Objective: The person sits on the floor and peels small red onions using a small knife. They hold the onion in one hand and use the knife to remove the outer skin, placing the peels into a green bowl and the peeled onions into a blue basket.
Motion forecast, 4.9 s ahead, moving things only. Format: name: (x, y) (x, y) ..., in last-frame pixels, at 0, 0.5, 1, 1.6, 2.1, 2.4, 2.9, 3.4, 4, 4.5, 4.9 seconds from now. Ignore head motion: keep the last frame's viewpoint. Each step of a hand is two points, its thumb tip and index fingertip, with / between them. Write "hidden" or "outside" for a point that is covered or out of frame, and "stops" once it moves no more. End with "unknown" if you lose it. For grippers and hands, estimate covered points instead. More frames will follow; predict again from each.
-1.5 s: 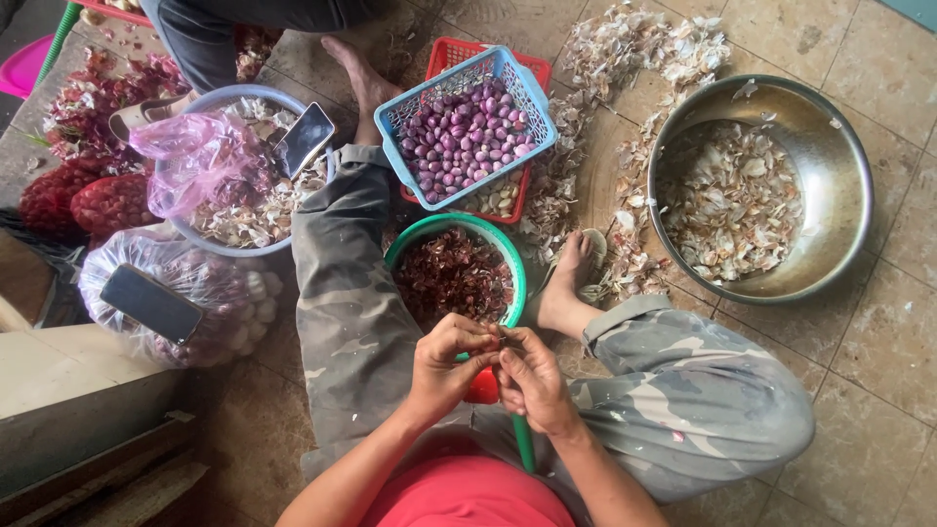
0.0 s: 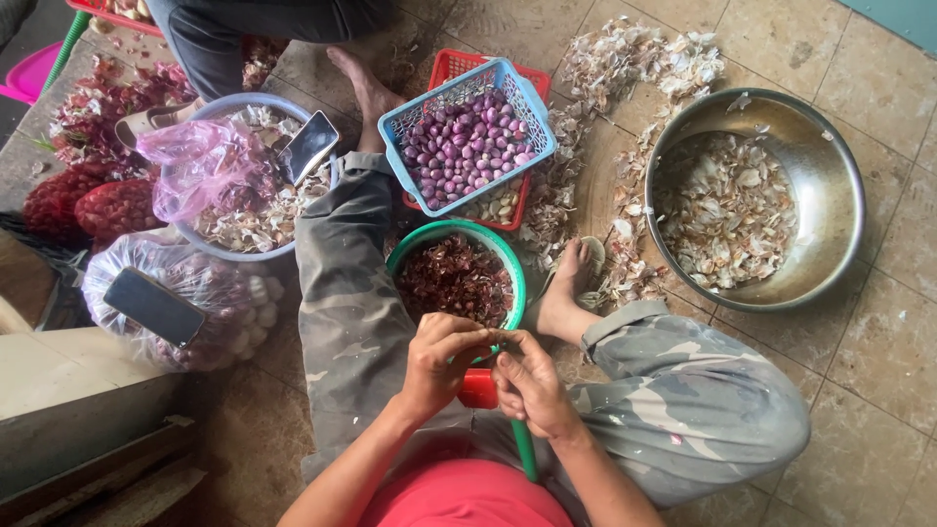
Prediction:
small red onion: (486, 344) (480, 329) (477, 332) (480, 337) (480, 330) (475, 328) (483, 333) (481, 339) (480, 343) (481, 335) (472, 322)
left hand: (489, 353)/(490, 338) (474, 339)/(475, 314) (473, 347)/(471, 321) (483, 354)/(483, 325) (476, 344)/(476, 318) (472, 341)/(470, 316) (475, 344)/(480, 320) (484, 355)/(477, 329) (486, 359)/(479, 336) (478, 343)/(482, 324) (464, 330)/(468, 308)
right hand: (505, 357)/(496, 338) (518, 353)/(506, 313) (518, 349)/(510, 309) (497, 372)/(487, 329) (515, 359)/(504, 322) (525, 347)/(516, 306) (514, 355)/(505, 315) (503, 369)/(493, 323) (500, 376)/(488, 332) (511, 366)/(498, 328) (528, 357)/(521, 325)

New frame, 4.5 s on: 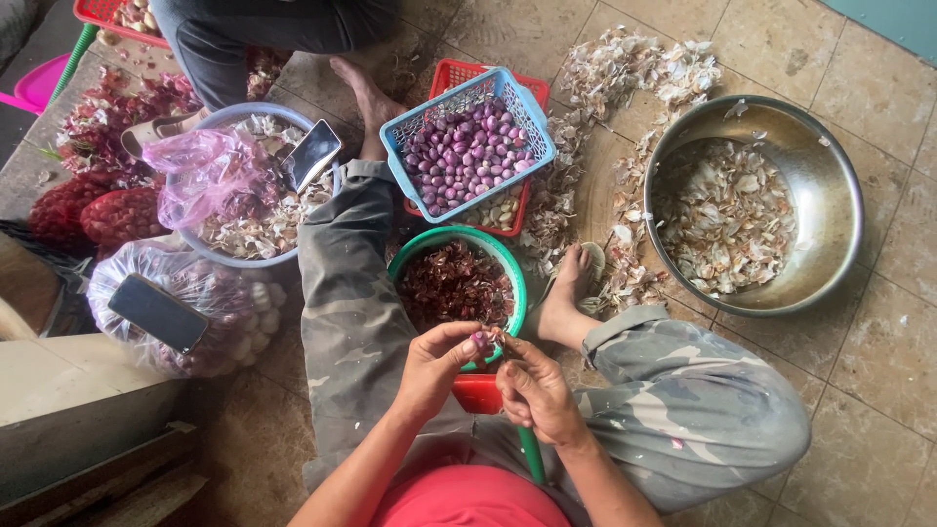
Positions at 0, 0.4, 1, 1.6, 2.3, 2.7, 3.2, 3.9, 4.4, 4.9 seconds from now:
left hand: (477, 348)/(482, 329) (464, 335)/(467, 313) (475, 348)/(471, 330) (476, 354)/(471, 315) (469, 355)/(466, 320) (465, 348)/(461, 319) (483, 349)/(484, 328) (483, 358)/(476, 332) (478, 353)/(476, 332) (467, 342)/(473, 316)
right hand: (510, 371)/(498, 333) (528, 362)/(520, 330) (506, 371)/(498, 329) (499, 385)/(488, 340) (513, 372)/(505, 335) (525, 356)/(520, 322) (497, 378)/(493, 334) (497, 382)/(489, 337) (508, 371)/(502, 334) (524, 364)/(520, 325)

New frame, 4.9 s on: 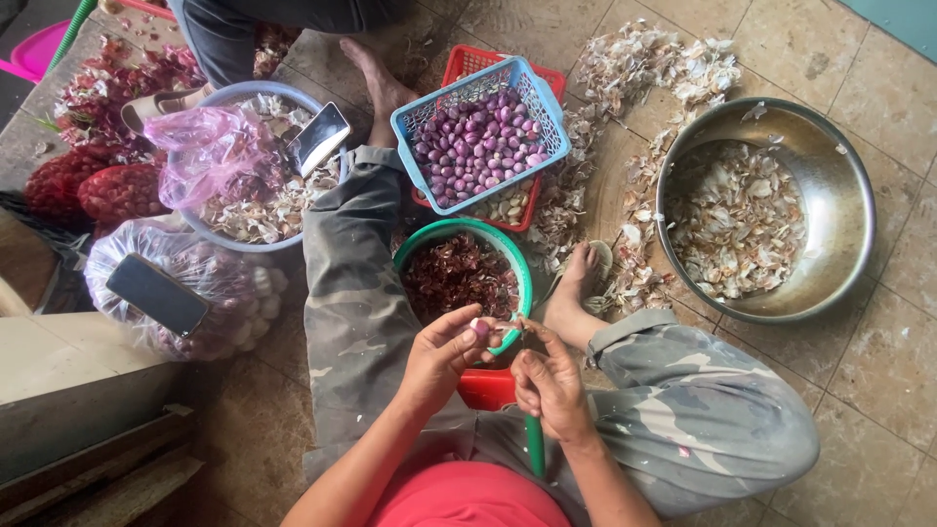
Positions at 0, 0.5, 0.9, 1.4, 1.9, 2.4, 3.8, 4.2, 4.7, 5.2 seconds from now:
small knife with green handle: (531, 401) (532, 401) (533, 405) (533, 406) (518, 412) (518, 415) (519, 417) (517, 418) (532, 413) (516, 417)
small red onion: (480, 328) (467, 219) hidden hidden hidden hidden hidden hidden hidden hidden
small red onion: hidden hidden hidden (482, 325) (492, 349) (493, 350) (492, 351) (484, 345) (474, 342) (482, 351)
left hand: (469, 336)/(476, 310) (467, 224)/(447, 194) (478, 343)/(477, 344) (482, 329)/(480, 324) (500, 362)/(495, 339) (500, 359)/(493, 344) (494, 367)/(489, 358) (485, 354)/(487, 333) (474, 354)/(474, 335) (485, 363)/(481, 344)
right hand: (528, 360)/(524, 321) (531, 344)/(529, 317) (534, 350)/(531, 326) (536, 350)/(533, 326) (505, 372)/(501, 337) (510, 373)/(499, 342) (519, 366)/(506, 357) (519, 363)/(507, 352) (532, 359)/(521, 331) (503, 382)/(492, 348)

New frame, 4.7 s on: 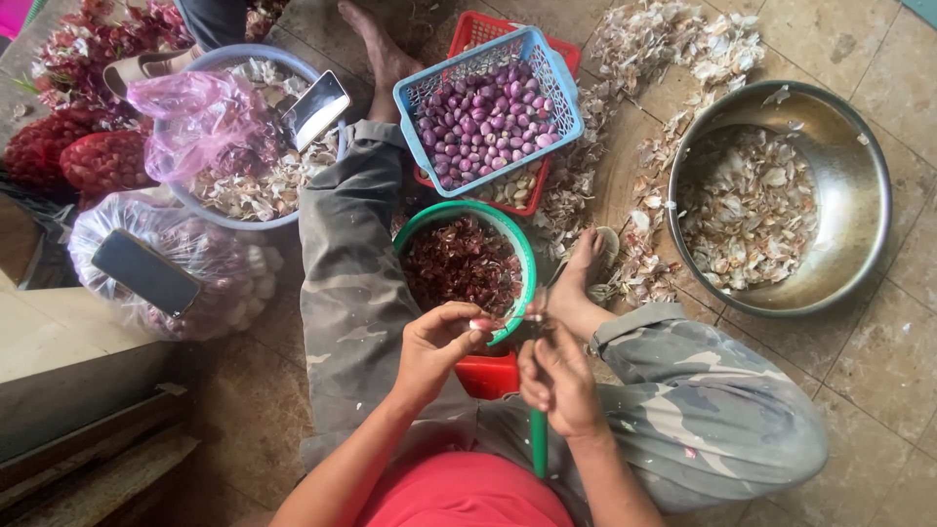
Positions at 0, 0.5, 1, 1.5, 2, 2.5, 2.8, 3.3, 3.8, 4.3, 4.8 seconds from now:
small knife with green handle: (537, 398) (522, 403) (536, 399) (520, 398) (519, 396) (520, 397) (518, 400) (526, 399) (519, 400) (520, 399) (513, 406)
left hand: (480, 337)/(480, 317) (491, 347)/(488, 327) (491, 350)/(495, 330) (485, 347)/(480, 316) (487, 349)/(481, 317) (487, 348)/(480, 318) (488, 347)/(480, 320) (485, 346)/(478, 316) (486, 348)/(479, 320) (484, 334)/(482, 314) (489, 353)/(479, 331)
right hand: (539, 344)/(528, 315) (509, 367)/(499, 331) (534, 350)/(520, 317) (504, 379)/(498, 337) (506, 376)/(500, 331) (511, 375)/(502, 335) (505, 376)/(498, 345) (518, 368)/(506, 334) (511, 367)/(502, 337) (519, 356)/(514, 327) (502, 379)/(491, 325)

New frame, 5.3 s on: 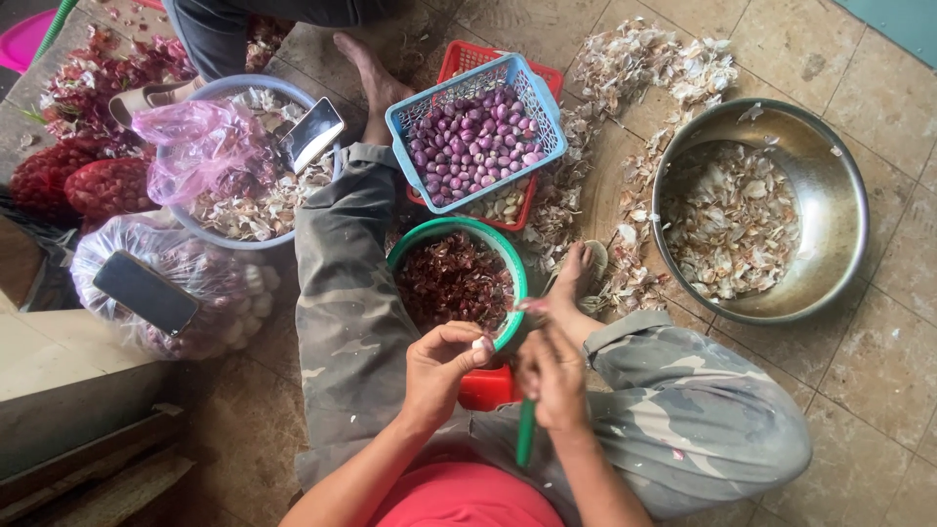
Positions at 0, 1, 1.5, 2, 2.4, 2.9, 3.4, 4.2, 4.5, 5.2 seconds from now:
small knife with green handle: (530, 389) (514, 413) (515, 413) (524, 408) (515, 411) (518, 409) (518, 410) (519, 415) (516, 418) (537, 409)
left hand: (484, 355)/(476, 340) (476, 347)/(469, 332) (479, 348)/(472, 331) (479, 347)/(477, 330) (491, 362)/(491, 326) (477, 348)/(492, 325) (481, 364)/(482, 334) (478, 359)/(475, 329) (486, 364)/(478, 342) (468, 338)/(474, 318)
right hand: (532, 341)/(526, 311) (505, 380)/(491, 349) (501, 387)/(489, 335) (520, 359)/(504, 332) (503, 383)/(497, 329) (501, 389)/(503, 327) (496, 398)/(497, 335) (509, 383)/(498, 331) (506, 384)/(492, 345) (541, 364)/(532, 326)

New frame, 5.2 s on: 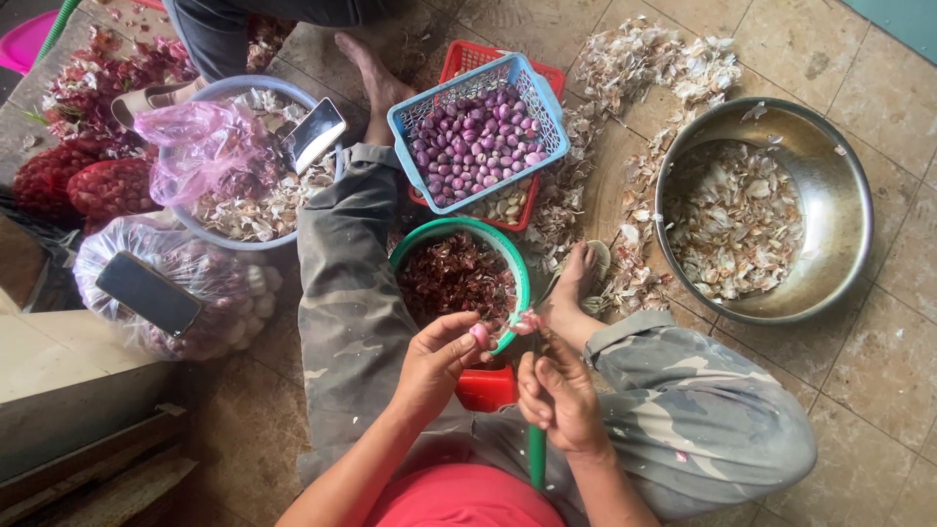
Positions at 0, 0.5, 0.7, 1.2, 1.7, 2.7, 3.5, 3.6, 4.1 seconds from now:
small knife with green handle: (537, 410) (516, 413) (517, 414) (518, 414) (516, 415) (517, 418) (529, 411) stops
left hand: (469, 338)/(474, 318) (474, 335)/(478, 344) (479, 339)/(486, 337) (484, 345)/(487, 340) (480, 344)/(485, 341) (476, 342)/(483, 341) (483, 353)/(483, 330) stops
right hand: (541, 365)/(533, 327) (502, 381)/(495, 336) (506, 379)/(499, 335) (505, 380)/(498, 335) (506, 380)/(496, 337) (511, 376)/(501, 341) (523, 369)/(513, 321) (510, 383)/(502, 332) (522, 366)/(512, 333)

